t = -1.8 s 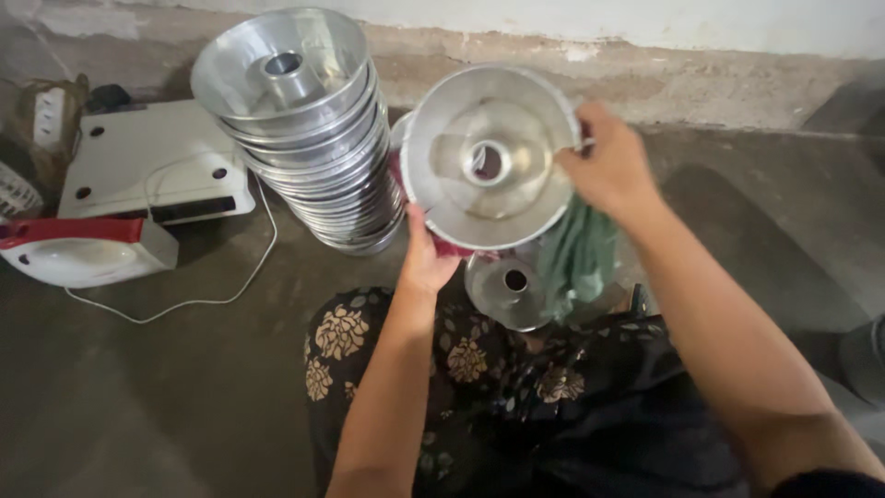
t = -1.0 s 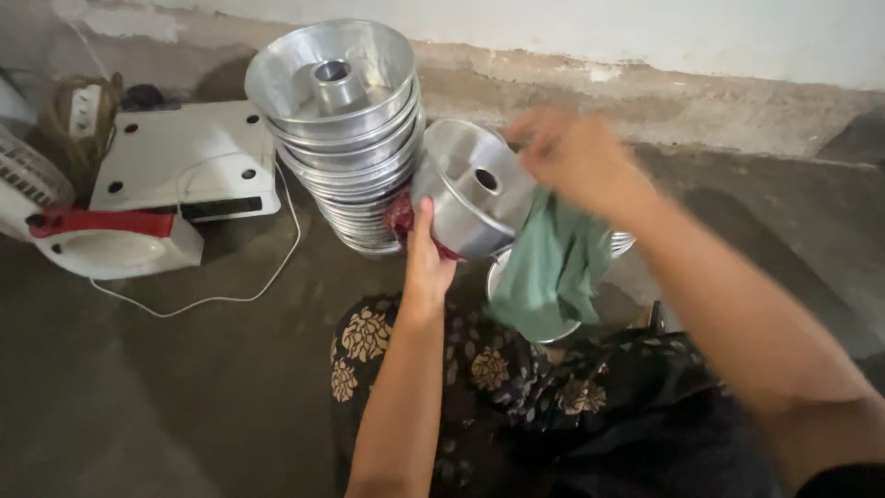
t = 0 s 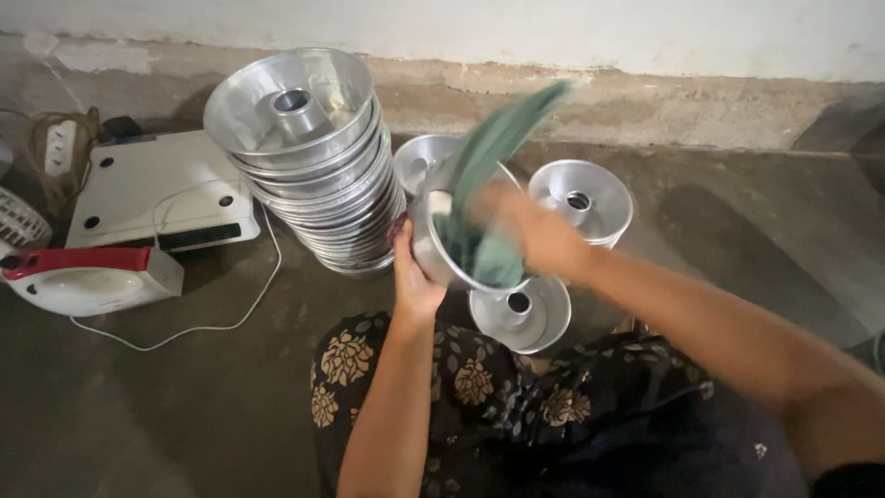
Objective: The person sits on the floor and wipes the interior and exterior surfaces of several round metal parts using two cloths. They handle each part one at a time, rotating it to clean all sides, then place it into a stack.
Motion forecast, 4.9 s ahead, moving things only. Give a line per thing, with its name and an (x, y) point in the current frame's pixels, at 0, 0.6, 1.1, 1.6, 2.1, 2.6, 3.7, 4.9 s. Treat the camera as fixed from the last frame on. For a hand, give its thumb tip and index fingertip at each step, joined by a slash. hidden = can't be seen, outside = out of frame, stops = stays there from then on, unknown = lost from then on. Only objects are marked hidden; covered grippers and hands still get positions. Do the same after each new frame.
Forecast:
aluminum ring cake pan: (463, 224) (478, 250) (479, 248) (489, 256) (466, 244) (489, 258) (524, 243) (500, 260)
green cloth: (487, 194) hidden hidden (532, 220) (513, 166) hidden hidden hidden
red checked cloth: (398, 228) (426, 228) (424, 224) (434, 228) (416, 218) (419, 209) (482, 261) (473, 274)
left hand: (414, 230)/(437, 218) (470, 247)/(459, 215) (469, 243)/(458, 212) (473, 245)/(469, 219) (449, 225)/(451, 213) (461, 225)/(452, 215) (465, 236)/(471, 232) (481, 262)/(465, 200)
right hand: (501, 233)/(475, 190) (450, 225)/(446, 200) (456, 242)/(456, 211) (479, 265)/(472, 230) (461, 262)/(456, 233) (475, 235)/(460, 230) (513, 225)/(506, 211) (483, 268)/(480, 246)

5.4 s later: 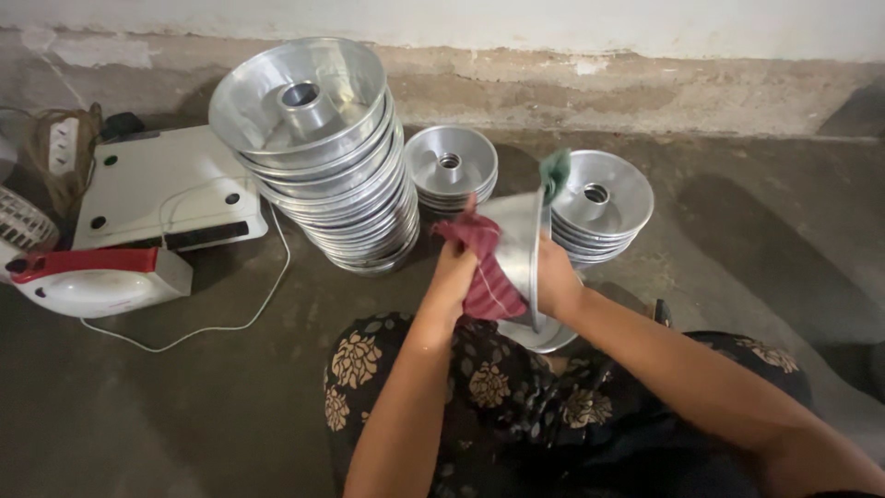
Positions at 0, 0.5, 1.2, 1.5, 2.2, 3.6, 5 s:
aluminum ring cake pan: (510, 255) (507, 242) (509, 248) (531, 250) (523, 231) (489, 205) (299, 99)
green cloth: (555, 173) (541, 184) (557, 190) hidden hidden (586, 184) (543, 136)
red checked cloth: (483, 268) (477, 264) (485, 267) (494, 266) (497, 258) (443, 258) (440, 230)
left hand: (487, 235)/(473, 195) (489, 235)/(464, 191) (490, 255)/(469, 198) (519, 269)/(508, 231) (515, 243)/(471, 184) (440, 224)/(430, 192) (397, 214)/(428, 202)
right hand: (509, 266)/(501, 250) (501, 262)/(488, 239) (494, 257)/(489, 235) (499, 239)/(481, 230) (502, 241)/(496, 212) (616, 141)/(615, 124) (574, 109)/(579, 86)

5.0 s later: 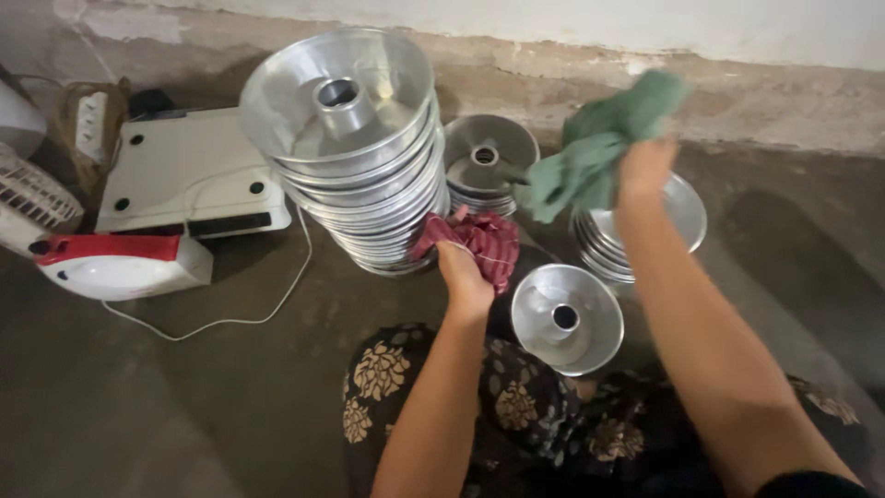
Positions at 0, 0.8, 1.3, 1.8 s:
green cloth: (597, 149) (707, 272) (711, 272) (728, 258)
red checked cloth: (474, 243) (580, 211) (592, 217) (576, 214)
aluminum ring cake pan: (661, 216) (661, 216) (670, 211) (692, 191)
left hand: (430, 223)/(464, 211) (598, 193)/(587, 191) (610, 201)/(597, 193) (589, 196)/(584, 161)
right hand: (638, 122)/(645, 95) (726, 235)/(723, 220) (728, 224)/(727, 225) (740, 225)/(769, 211)

